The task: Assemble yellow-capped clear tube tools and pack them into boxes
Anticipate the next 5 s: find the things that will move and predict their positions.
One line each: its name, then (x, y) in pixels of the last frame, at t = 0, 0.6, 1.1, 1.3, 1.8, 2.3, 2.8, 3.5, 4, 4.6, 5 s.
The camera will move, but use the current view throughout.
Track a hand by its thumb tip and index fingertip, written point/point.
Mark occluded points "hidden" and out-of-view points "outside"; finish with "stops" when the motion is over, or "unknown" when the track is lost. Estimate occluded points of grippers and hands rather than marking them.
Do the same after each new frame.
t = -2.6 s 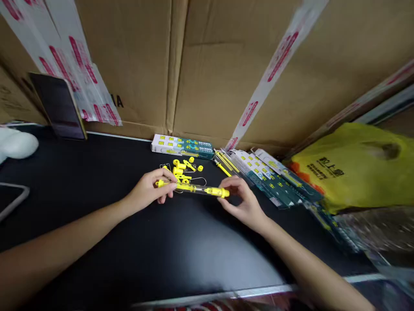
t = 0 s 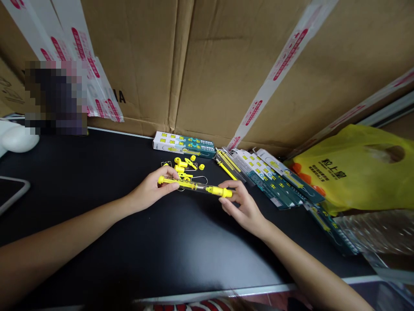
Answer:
right hand: (222, 200)/(220, 189) (223, 196)/(223, 183) (222, 198)/(225, 189) (221, 197)/(224, 189) (219, 201)/(224, 191) (225, 199)/(226, 194) (225, 201)/(228, 193) (222, 189)/(205, 189) (227, 182)/(209, 189) (220, 200)/(223, 191) (221, 202)/(224, 193)

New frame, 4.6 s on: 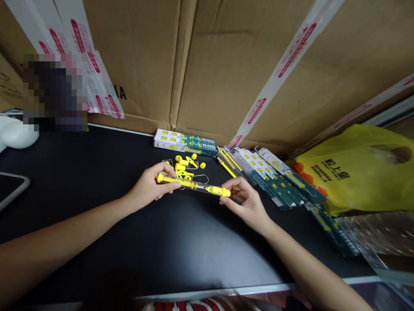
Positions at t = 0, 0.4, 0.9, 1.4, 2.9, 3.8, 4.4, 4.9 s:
right hand: (221, 199)/(225, 190) (222, 201)/(225, 192) (222, 202)/(225, 193) (230, 203)/(235, 195) (230, 193)/(232, 189) (226, 198)/(227, 192) (221, 199)/(227, 194) (221, 200)/(224, 192)

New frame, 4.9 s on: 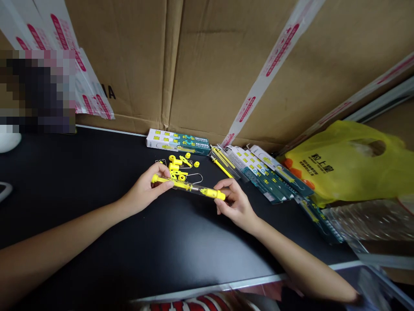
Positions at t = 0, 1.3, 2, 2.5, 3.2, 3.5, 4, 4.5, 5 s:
yellow-capped clear tube spring scale: (189, 187) (193, 185) (196, 197) (197, 199) (171, 212) (164, 200) (164, 201) (162, 201) (167, 213)
U-shaped metal wire handle: (195, 178) (195, 178) (195, 178) (195, 178) (195, 178) (194, 180) (200, 188) (200, 194) (205, 201)
left hand: (173, 182)/(168, 179) (175, 185)/(178, 182) (182, 207)/(190, 196) (185, 212)/(192, 203) (189, 205)/(186, 203) (180, 184)/(177, 186) (181, 187)/(176, 190) (176, 182)/(178, 185) (185, 195)/(184, 202)
right hand: (215, 198)/(217, 190) (224, 191)/(227, 186) (226, 189)/(220, 177) (222, 192)/(213, 179) (200, 197)/(191, 184) (200, 178)/(194, 176) (208, 192)/(207, 193) (211, 202)/(209, 201) (196, 190)/(192, 189)

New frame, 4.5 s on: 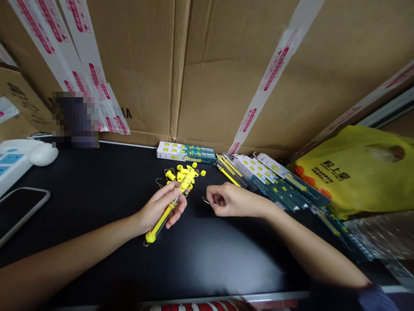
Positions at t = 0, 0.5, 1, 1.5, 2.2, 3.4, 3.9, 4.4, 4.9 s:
yellow-capped clear tube spring scale: (171, 207) (176, 218) (172, 211) (176, 221) (172, 220) (167, 231) (168, 232) (171, 228) (169, 228)
U-shaped metal wire handle: (207, 201) (211, 208) (208, 198) (207, 208) (201, 198) (196, 207) (197, 196) (197, 186) (197, 187)
left hand: (183, 189)/(186, 193) (192, 201)/(191, 208) (186, 193)/(191, 194) (192, 204)/(194, 209) (189, 195)/(193, 200) (194, 200)/(191, 213) (197, 204)/(192, 214) (190, 195)/(188, 209) (189, 193)/(185, 213)
right hand: (217, 209)/(215, 208) (202, 197)/(199, 197) (203, 192)/(202, 190) (199, 199)/(191, 194) (199, 194)/(201, 196) (195, 203)/(196, 206) (198, 206)/(193, 207) (190, 196)/(195, 204) (188, 198)/(196, 204)

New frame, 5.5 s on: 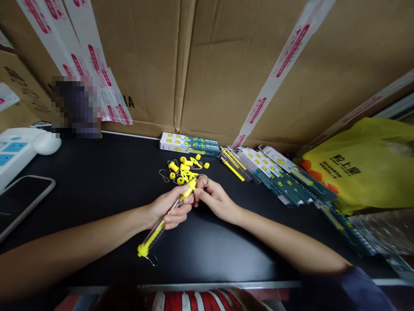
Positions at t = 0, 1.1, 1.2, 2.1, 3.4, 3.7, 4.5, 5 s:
yellow-capped clear tube spring scale: (169, 216) (175, 209) (178, 209) (179, 203) (221, 176) (219, 175) (220, 172) (221, 176)
U-shaped metal wire handle: (202, 181) (204, 176) (205, 176) (197, 194) (231, 166) stops
left hand: (191, 185)/(187, 202) (192, 186)/(187, 204) (192, 187)/(189, 205) (195, 192)/(191, 195) (198, 210)/(203, 198) (203, 215)/(202, 227) (198, 198)/(195, 210) (203, 212)/(203, 214)
right hand: (195, 190)/(202, 195) (202, 180)/(204, 188) (203, 176)/(205, 185) (197, 184)/(193, 183) (235, 150)/(225, 150) (236, 150)/(226, 148) (236, 144)/(229, 152) (231, 149)/(225, 153)

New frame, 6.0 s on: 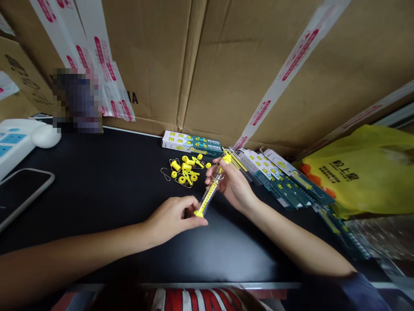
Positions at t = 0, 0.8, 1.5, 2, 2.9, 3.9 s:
yellow-capped clear tube spring scale: (214, 186) (223, 180) (222, 179) (227, 179) (229, 179) (207, 188)
U-shaped metal wire handle: (220, 174) (230, 168) (230, 169) (236, 166) (238, 167) (216, 179)
left hand: (208, 222)/(199, 217) (205, 234)/(215, 230) (201, 224)/(210, 230) (199, 225)/(211, 236) (194, 228)/(202, 248) (197, 204)/(198, 199)
right hand: (221, 161)/(216, 163) (233, 151)/(229, 158) (238, 147)/(230, 151) (242, 147)/(232, 152) (246, 145)/(238, 151) (218, 177)/(214, 169)

